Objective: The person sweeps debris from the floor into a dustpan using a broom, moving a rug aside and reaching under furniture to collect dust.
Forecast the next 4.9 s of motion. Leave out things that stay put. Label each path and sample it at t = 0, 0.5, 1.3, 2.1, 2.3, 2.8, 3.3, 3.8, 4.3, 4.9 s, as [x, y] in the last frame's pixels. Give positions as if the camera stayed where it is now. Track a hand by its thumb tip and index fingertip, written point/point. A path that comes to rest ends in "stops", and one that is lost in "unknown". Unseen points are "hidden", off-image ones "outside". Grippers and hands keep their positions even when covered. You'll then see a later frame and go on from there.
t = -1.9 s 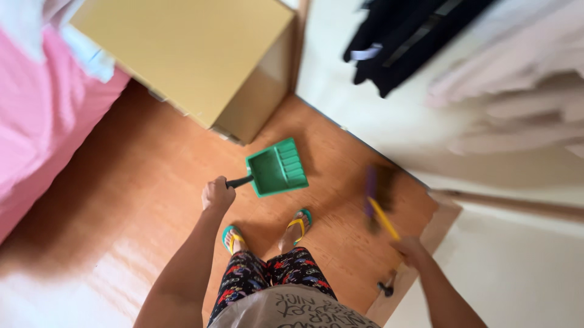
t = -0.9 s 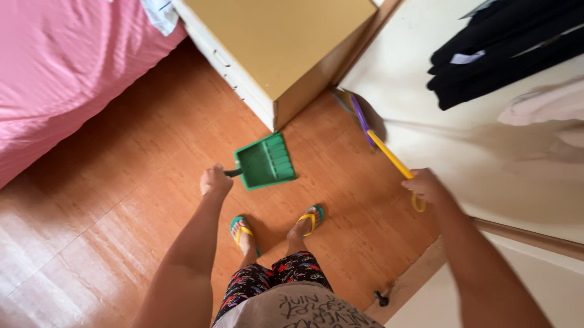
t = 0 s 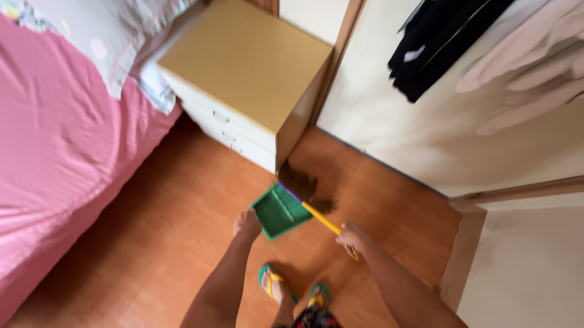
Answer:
green dustpan with long dark handle: [276, 211] [280, 202] [287, 216] [289, 206] [285, 200] [249, 191] [197, 217] [170, 245] [179, 274] [188, 324]
broom with yellow handle and purple head: [308, 207] [311, 193] [318, 218] [323, 208] [394, 191] [293, 197] [232, 199] [198, 143] [186, 244] [220, 197]
left hand: [256, 219]/[254, 214] [254, 207]/[252, 199] [263, 214]/[258, 204] [259, 206]/[253, 200] [234, 198]/[230, 192] [215, 202]/[210, 199] [173, 244]/[171, 245] [150, 293]/[150, 295] [170, 313]/[170, 317] outside
right hand: [337, 238]/[340, 233] [344, 237]/[348, 231] [356, 263]/[360, 257] [376, 270]/[377, 254] [432, 256]/[437, 250] [342, 234]/[344, 219] [282, 209]/[279, 199] [228, 151]/[225, 145] [222, 203]/[215, 203] [257, 194]/[256, 189]

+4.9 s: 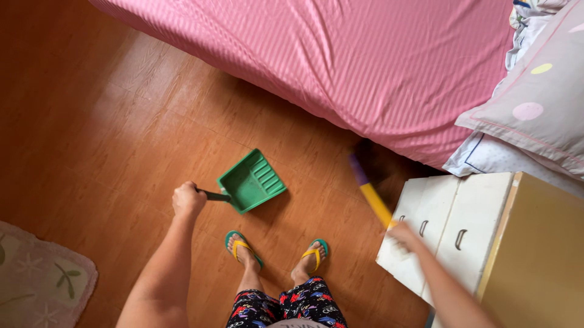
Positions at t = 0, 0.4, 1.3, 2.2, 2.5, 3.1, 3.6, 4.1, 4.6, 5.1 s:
green dustpan with long dark handle: [248, 183] [224, 189] [165, 186] [165, 235] [165, 245] [161, 266] [166, 277] [178, 295] [184, 298] [179, 324]
broom with yellow handle and purple head: [368, 190] [305, 179] [209, 83] [329, 172] [222, 238] [217, 153] [115, 144] [80, 164] [144, 251] [173, 129]
left hand: [200, 192]/[196, 188] [172, 202]/[169, 197] [138, 235]/[132, 234] [136, 270]/[133, 267] [140, 277]/[136, 276] [149, 314]/[145, 314] outside outside outside outside
right hand: [378, 234]/[382, 230] [357, 251]/[359, 233] [231, 105]/[234, 102] [350, 201]/[354, 194] [279, 260]/[279, 250] [250, 170]/[253, 164] [170, 114]/[173, 110] [116, 151]/[115, 145] [155, 176]/[153, 175] [215, 115]/[218, 108]

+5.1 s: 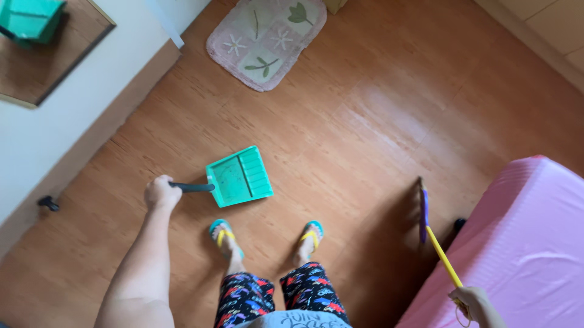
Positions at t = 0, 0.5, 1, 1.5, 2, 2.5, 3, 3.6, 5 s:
green dustpan with long dark handle: [235, 178] [226, 186] [224, 187] [181, 205] [129, 198] [100, 178] [118, 184] [106, 176] [75, 180]
broom with yellow handle and purple head: [431, 234] [279, 220] [302, 272] outside [181, 223] [310, 246] [227, 123] [277, 159] [230, 132]
left hand: [176, 188]/[172, 180] [193, 186]/[186, 182] [165, 176]/[167, 170] [89, 190]/[88, 183] [40, 198]/[41, 190] [14, 226]/[11, 221] [40, 232]/[34, 228] [26, 216]/[19, 213] [176, 182]/[176, 186]
right hand: [441, 289]/[449, 297] [279, 282]/[283, 277] outside outside [163, 298]/[179, 286] [297, 277]/[303, 284] [251, 166]/[253, 165] [293, 237]/[302, 235] [242, 186]/[245, 190]

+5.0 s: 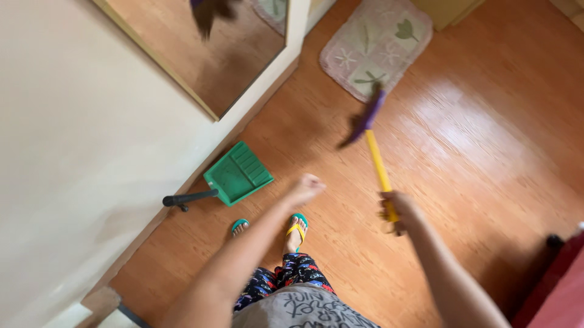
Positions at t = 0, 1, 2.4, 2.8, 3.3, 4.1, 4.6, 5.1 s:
green dustpan with long dark handle: [235, 176] [225, 185] [153, 249] [124, 279] [115, 261] [127, 263] [135, 264] [179, 259]
broom with yellow handle and purple head: [371, 140] [275, 180] [345, 171] [210, 220] [289, 222] [289, 258] [183, 263] [310, 270]
left hand: [321, 185]/[316, 188] [182, 215]/[179, 206] [90, 318]/[90, 307] outside [59, 322]/[61, 316] [72, 314]/[71, 311] [87, 313]/[87, 316] [145, 281]/[148, 279]
right hand: [382, 194]/[383, 198] [352, 228]/[351, 209] [359, 208]/[373, 213] [258, 256]/[259, 246] [319, 305]/[329, 284] outside outside/[245, 322] outside

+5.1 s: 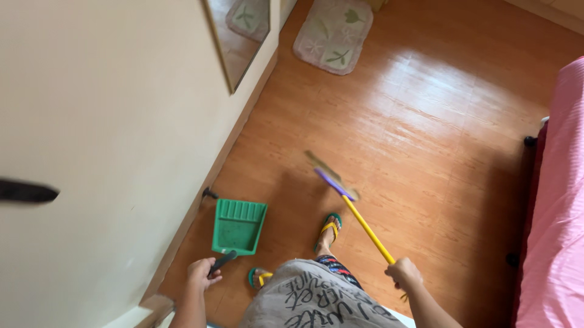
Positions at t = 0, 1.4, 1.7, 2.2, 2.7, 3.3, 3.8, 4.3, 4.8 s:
green dustpan with long dark handle: [238, 229] [421, 53] [445, 25] outside outside outside outside outside outside
broom with yellow handle and purple head: [349, 202] [519, 155] [518, 155] outside outside outside outside outside outside
left hand: [215, 255]/[216, 256] [383, 52]/[385, 54] [409, 26]/[409, 29] outside/[445, 1] outside outside outside outside outside
right hand: [387, 269]/[393, 273] [528, 178]/[535, 180] [521, 151]/[531, 156] [556, 38]/[563, 43] outside outside outside outside outside

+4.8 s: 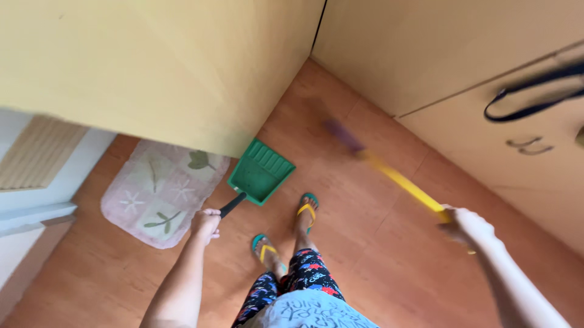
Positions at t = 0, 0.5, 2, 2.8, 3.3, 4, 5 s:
green dustpan with long dark handle: [259, 174] [274, 190] [230, 239] [169, 280] [130, 310] [136, 281] [167, 271]
broom with yellow handle and purple head: [372, 159] [366, 161] [362, 143] [313, 163] [191, 257] [324, 226] [249, 243]
left hand: [218, 218]/[220, 212] [232, 216]/[235, 215] [190, 291]/[191, 283] outside outside outside/[86, 325] [138, 300]/[142, 298]
right hand: [437, 227]/[438, 209] [393, 207]/[394, 203] [387, 183]/[389, 173] [353, 199]/[361, 194] [241, 277]/[237, 262] [336, 277]/[349, 276] [273, 300]/[282, 284]

